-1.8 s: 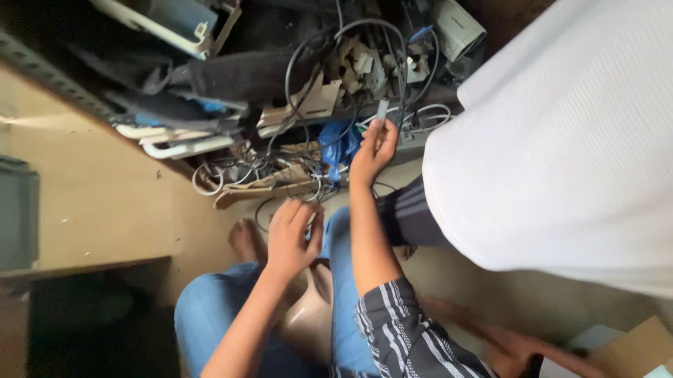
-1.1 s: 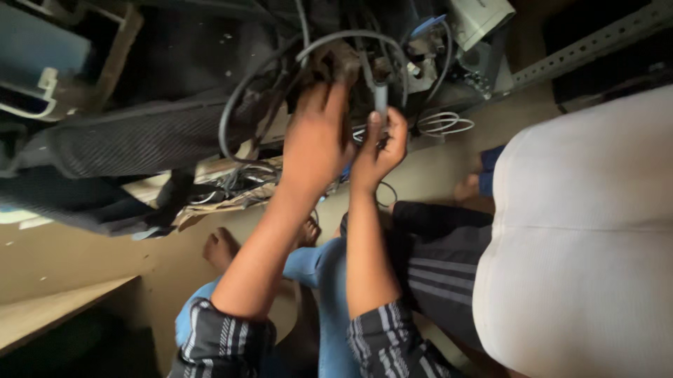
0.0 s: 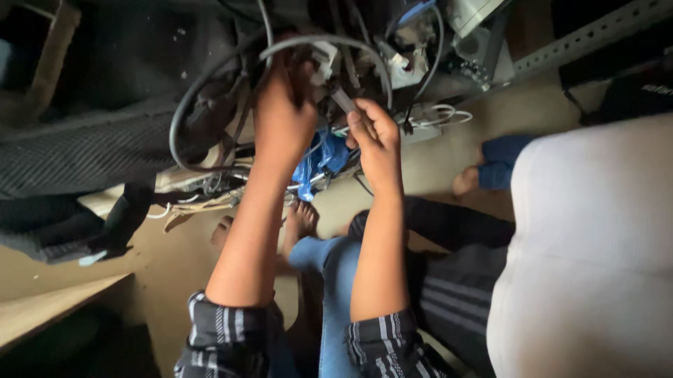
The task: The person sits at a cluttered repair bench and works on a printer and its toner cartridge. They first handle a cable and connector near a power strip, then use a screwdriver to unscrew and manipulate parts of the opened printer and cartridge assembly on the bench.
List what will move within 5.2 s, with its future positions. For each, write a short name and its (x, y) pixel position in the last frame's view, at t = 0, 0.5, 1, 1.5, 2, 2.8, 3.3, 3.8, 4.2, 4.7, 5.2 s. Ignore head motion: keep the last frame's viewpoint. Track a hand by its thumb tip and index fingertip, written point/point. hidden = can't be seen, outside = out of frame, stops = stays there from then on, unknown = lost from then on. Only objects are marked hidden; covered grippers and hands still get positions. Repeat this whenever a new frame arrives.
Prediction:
white plastic printer part: (320, 61) (322, 63) (321, 66) (323, 65) (323, 71) stops
right hand: (353, 115)/(351, 105) (360, 114)/(357, 101) (360, 116)/(357, 105) (360, 117)/(358, 105) (356, 114)/(350, 105) (359, 119)/(355, 121) (353, 121)/(348, 131) (353, 122)/(347, 137) (355, 122)/(355, 142) stops

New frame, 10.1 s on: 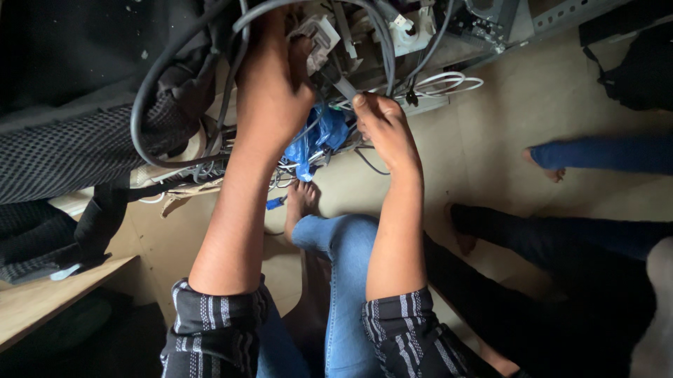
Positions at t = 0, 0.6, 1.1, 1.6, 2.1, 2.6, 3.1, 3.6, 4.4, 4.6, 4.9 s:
left hand: (301, 44)/outside (303, 45)/outside (303, 48)/(292, 1) (304, 49)/(290, 2) (303, 47)/(292, 6) (304, 47)/(290, 3) (303, 46)/(290, 2) (303, 49)/(293, 6) stops
right hand: (357, 97)/(356, 114) (357, 96)/(355, 114) (358, 97)/(361, 118) (358, 97)/(366, 121) (359, 98)/(368, 121) (358, 97)/(367, 122) (358, 97)/(370, 124) stops

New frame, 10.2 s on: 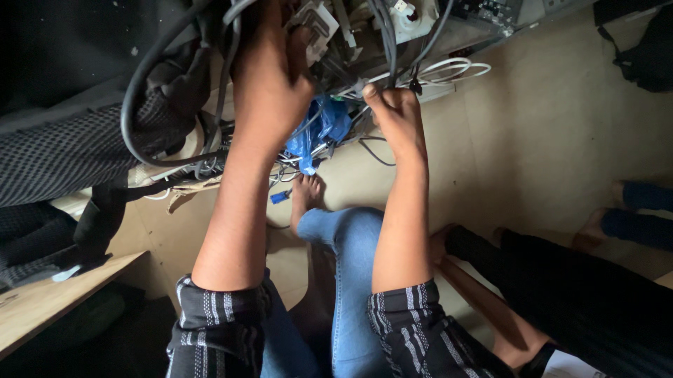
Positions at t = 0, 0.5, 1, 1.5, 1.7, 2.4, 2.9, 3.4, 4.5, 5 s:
left hand: (301, 38)/outside (299, 33)/outside (300, 35)/outside (300, 37)/outside (300, 38)/outside (301, 38)/(287, 8) (299, 40)/outside (301, 39)/outside (294, 30)/outside (291, 36)/outside
right hand: (365, 87)/(385, 115) (364, 95)/(356, 94) (359, 99)/(344, 99) (359, 99)/(348, 100) (359, 98)/(348, 99) (361, 98)/(352, 103) (359, 96)/(352, 103) (360, 96)/(357, 107) (359, 100)/(362, 87) (355, 103)/(358, 90)

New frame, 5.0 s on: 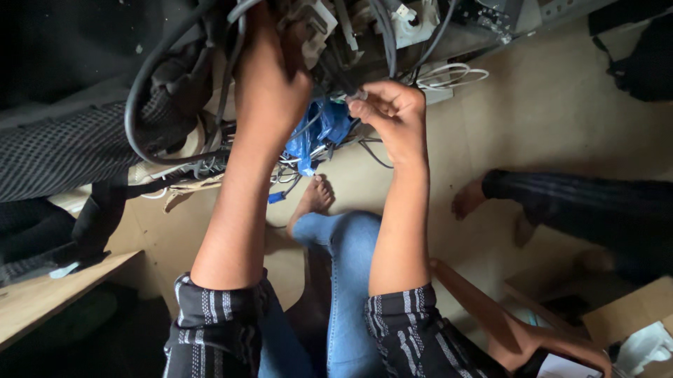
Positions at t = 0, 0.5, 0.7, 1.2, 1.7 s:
left hand: (294, 37)/outside (293, 39)/outside (293, 34)/(275, 12) (293, 32)/(275, 7) (288, 28)/outside

